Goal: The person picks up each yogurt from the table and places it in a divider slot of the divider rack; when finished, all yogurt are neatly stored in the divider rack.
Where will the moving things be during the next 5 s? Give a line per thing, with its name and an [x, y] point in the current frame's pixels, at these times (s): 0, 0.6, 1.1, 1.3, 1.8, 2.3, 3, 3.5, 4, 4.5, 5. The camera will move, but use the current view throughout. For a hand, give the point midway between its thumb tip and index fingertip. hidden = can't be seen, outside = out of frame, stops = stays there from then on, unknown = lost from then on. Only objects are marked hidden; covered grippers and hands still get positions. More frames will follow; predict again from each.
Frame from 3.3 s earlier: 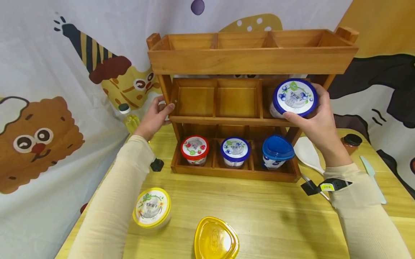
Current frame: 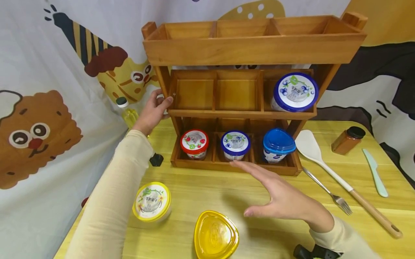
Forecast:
yogurt cup with triangular yellow lid: [216, 235] [216, 235] [216, 235] [216, 235] [214, 235] [213, 236] [219, 221] [238, 187] [251, 149] [255, 111] [254, 94]
right hand: [240, 188] [226, 209] [218, 222] [215, 226] [209, 234] [208, 237] [214, 222] [233, 188] [249, 148] [253, 110] [254, 91]

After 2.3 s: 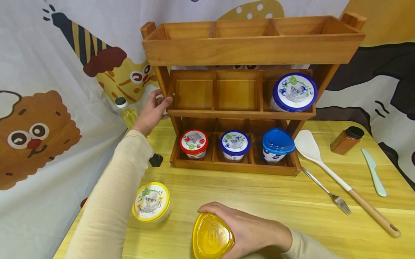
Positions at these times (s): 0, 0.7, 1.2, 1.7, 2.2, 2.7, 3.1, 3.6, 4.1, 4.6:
yogurt cup with triangular yellow lid: [213, 237] [219, 222] [238, 187] [250, 149] [254, 111] [254, 94] [249, 94] [242, 94] [239, 94] [238, 92]
right hand: [208, 237] [214, 222] [233, 188] [248, 148] [253, 110] [254, 91] [248, 92] [242, 91] [240, 90] [240, 87]

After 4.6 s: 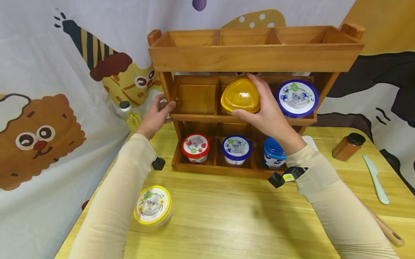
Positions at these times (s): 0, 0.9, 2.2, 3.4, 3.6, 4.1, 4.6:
right hand: [242, 92] [246, 97] [197, 172] [167, 200] [164, 201] [156, 205] [154, 205]

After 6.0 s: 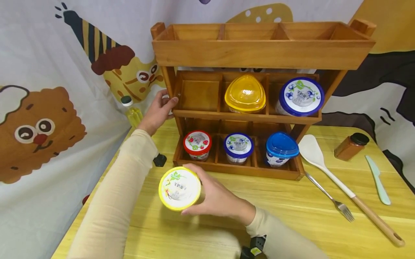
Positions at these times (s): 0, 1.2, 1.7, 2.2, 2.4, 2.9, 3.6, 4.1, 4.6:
yogurt tub with round yellow-rimmed white lid: [180, 189] [198, 120] [198, 98] [196, 94] [192, 94] stops
right hand: [183, 189] [203, 122] [203, 100] [199, 94] [196, 95] [194, 91] [194, 92] [196, 92] [199, 94]

